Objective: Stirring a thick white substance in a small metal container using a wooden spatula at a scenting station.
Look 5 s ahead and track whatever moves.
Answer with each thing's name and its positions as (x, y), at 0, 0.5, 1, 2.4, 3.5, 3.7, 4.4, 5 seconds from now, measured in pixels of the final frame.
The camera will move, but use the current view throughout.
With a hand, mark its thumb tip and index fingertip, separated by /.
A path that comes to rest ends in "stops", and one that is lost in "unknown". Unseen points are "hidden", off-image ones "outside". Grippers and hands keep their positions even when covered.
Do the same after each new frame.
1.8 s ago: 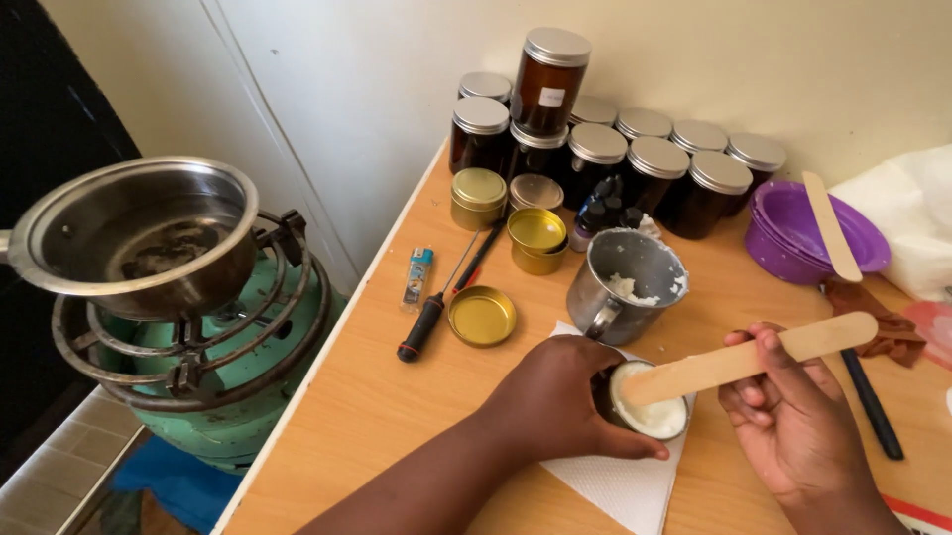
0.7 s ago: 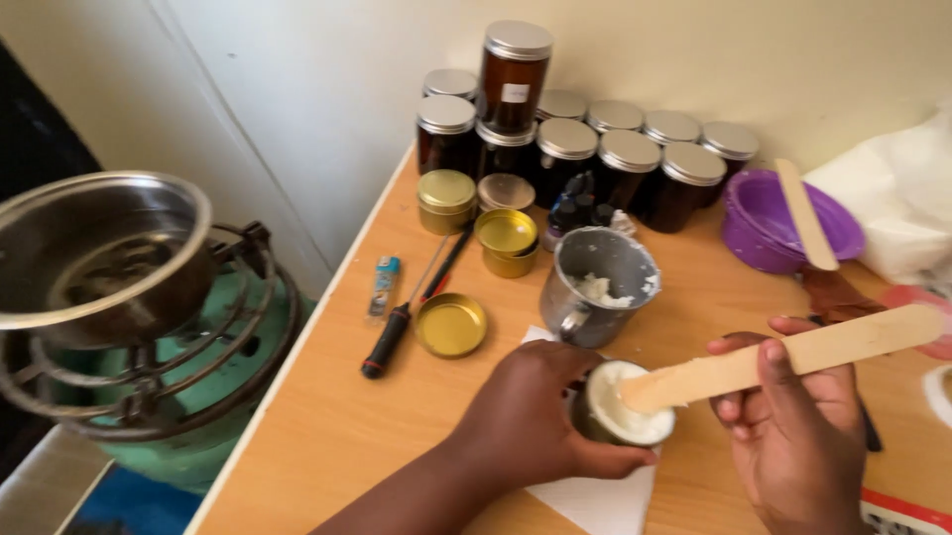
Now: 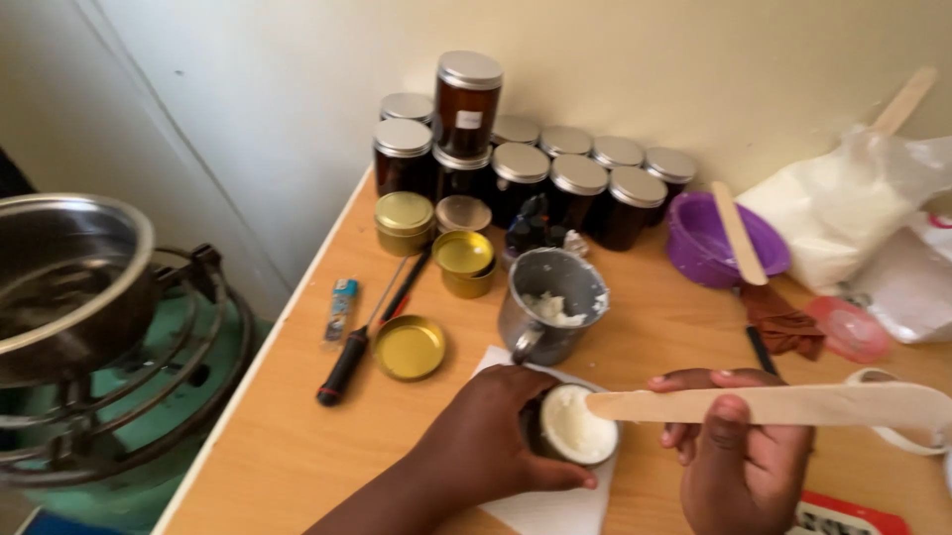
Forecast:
wooden spatula: (771, 404) (755, 409) (742, 400) (692, 398) (654, 353) (663, 353) (681, 374) (745, 396)
small metal tin of white substance: (574, 425) (575, 425) (574, 429) (588, 474) (564, 442) (566, 438) (568, 443) (569, 448)
white paper towel: (543, 468) (543, 468) (543, 468) (546, 489) (549, 499) stops
left hand: (590, 489)/(575, 395) (591, 487)/(582, 398) (589, 490)/(578, 407) outside/(521, 499) (573, 514)/(567, 406) (577, 524)/(567, 409) (581, 520)/(571, 414) (581, 522)/(565, 398)
right hand: (730, 403)/(725, 386) (725, 411)/(720, 391) (693, 398)/(699, 380) (675, 391)/(668, 379) (639, 345)/(635, 326) (637, 360)/(645, 328) (663, 375)/(657, 354) (705, 394)/(702, 383)

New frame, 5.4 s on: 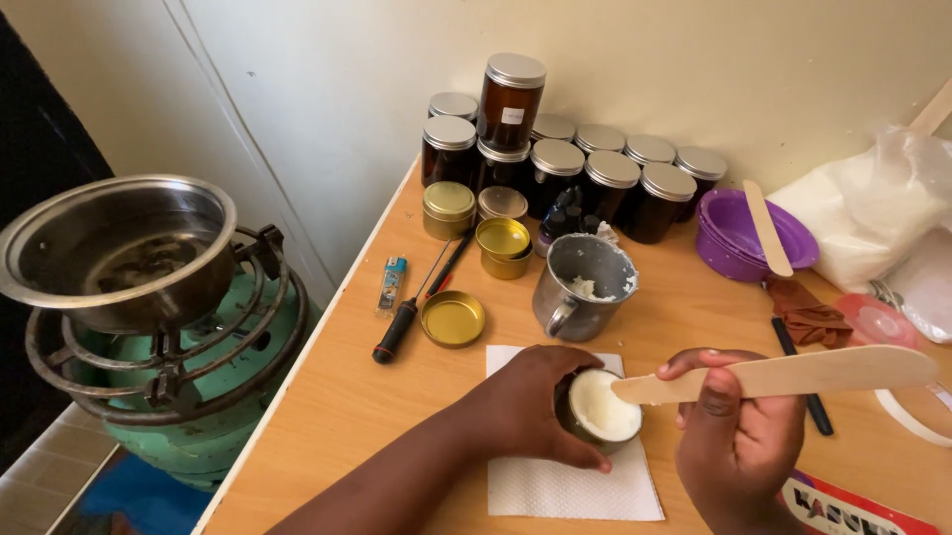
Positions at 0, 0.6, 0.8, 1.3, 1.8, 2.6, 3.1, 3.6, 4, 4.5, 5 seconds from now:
wooden spatula: (771, 376) (725, 375) (715, 362) (709, 347) (699, 338) (697, 335) (723, 346) (729, 354) (729, 346) (736, 343) (765, 351)
right hand: (717, 372)/(717, 362) (685, 371)/(671, 363) (679, 367)/(670, 357) (677, 355)/(665, 349) (670, 345)/(656, 339) (691, 327)/(672, 328) (697, 347)/(685, 344) (693, 357)/(683, 349) (696, 350)/(686, 344) (701, 345)/(695, 341) (720, 348)/(722, 343)

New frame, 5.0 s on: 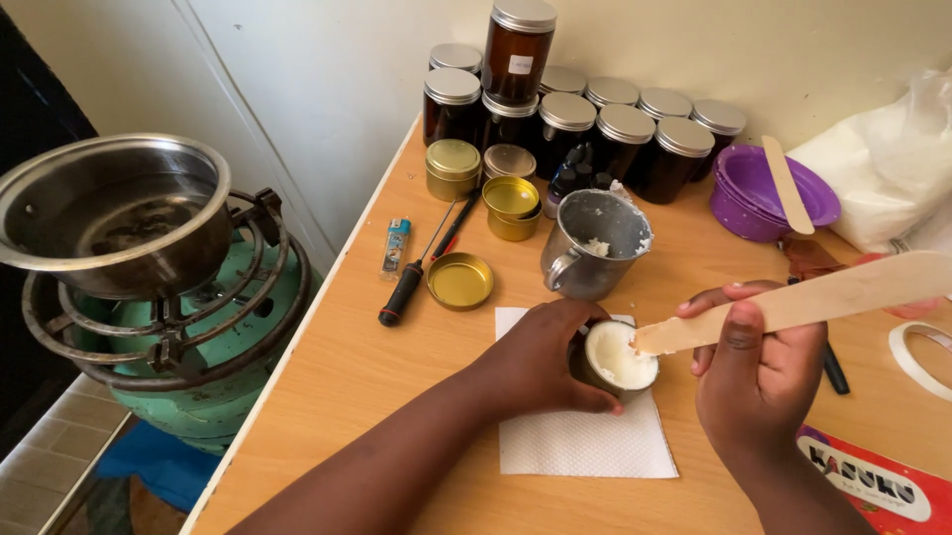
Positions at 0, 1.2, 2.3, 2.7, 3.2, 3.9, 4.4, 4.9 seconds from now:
wooden spatula: (791, 305) (768, 319) (729, 283) (708, 286) (776, 325) (737, 345) (721, 308) (714, 285)
left hand: (615, 417)/(610, 324) (606, 416)/(610, 326) (607, 416)/(610, 329) (608, 417)/(612, 329) (609, 431)/(619, 309) (612, 429)/(614, 340) stops
right hand: (743, 302)/(744, 298) (712, 319)/(708, 314) (695, 291)/(683, 295) (695, 282)/(677, 291) (716, 330)/(707, 319) (685, 345)/(673, 334) (680, 318)/(669, 315) (693, 288)/(680, 294)

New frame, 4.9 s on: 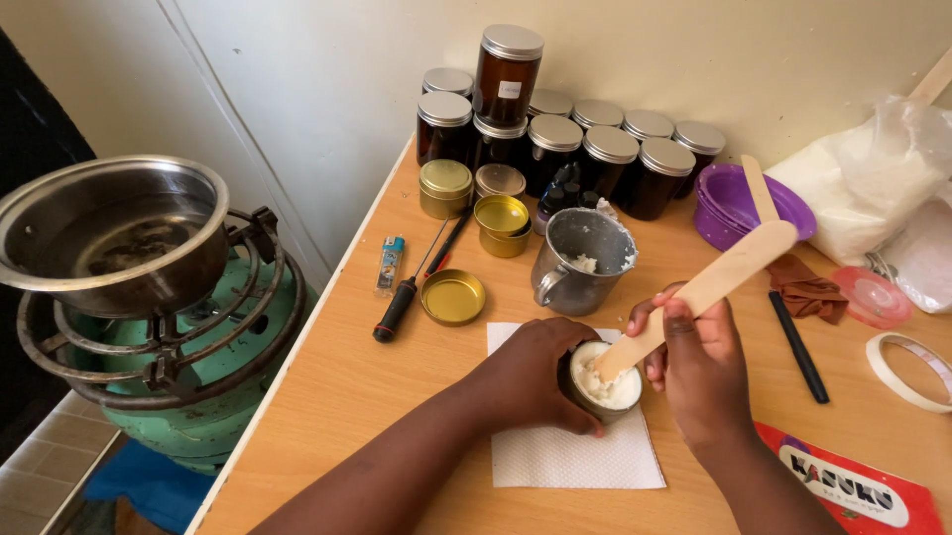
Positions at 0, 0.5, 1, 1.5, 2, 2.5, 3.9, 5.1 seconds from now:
wooden spatula: (693, 297) (740, 315) (711, 381) (695, 322) (705, 300) (755, 346) (697, 289) (767, 337)
left hand: (599, 439)/(602, 355) (573, 425)/(605, 331) (600, 435)/(604, 351) (598, 434)/(605, 346) (600, 437)/(610, 348) (609, 437)/(603, 339) (605, 434)/(604, 343) (615, 444)/(608, 329)
right hand: (674, 300)/(663, 307) (694, 324)/(687, 320) (664, 369)/(652, 356) (655, 336)/(644, 332) (691, 303)/(673, 307) (700, 346)/(691, 337) (677, 294)/(663, 302) (710, 336)/(700, 331)

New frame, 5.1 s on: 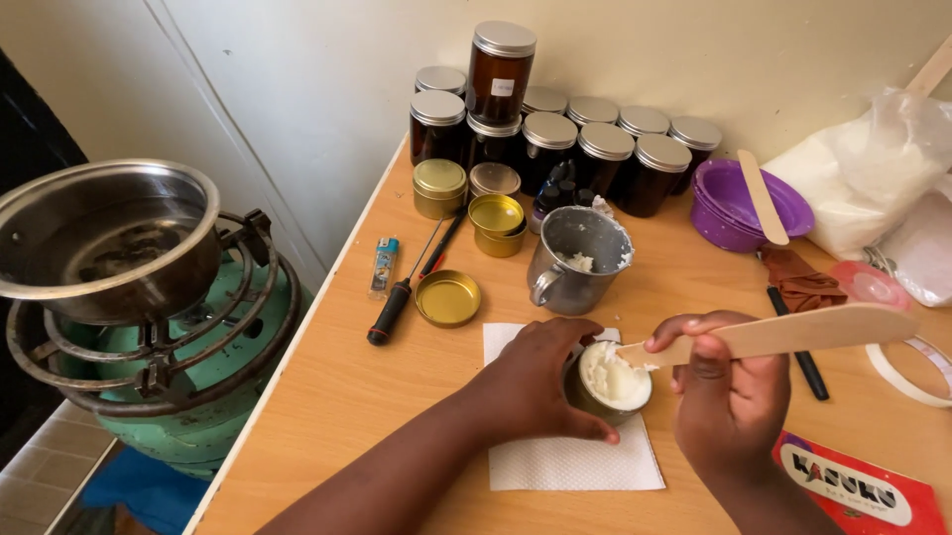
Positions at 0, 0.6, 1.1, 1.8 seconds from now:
wooden spatula: (763, 336) (692, 315) (681, 279) (717, 311)
right hand: (705, 336)/(695, 330) (657, 327)/(642, 325) (663, 283)/(648, 295) (677, 323)/(663, 321)

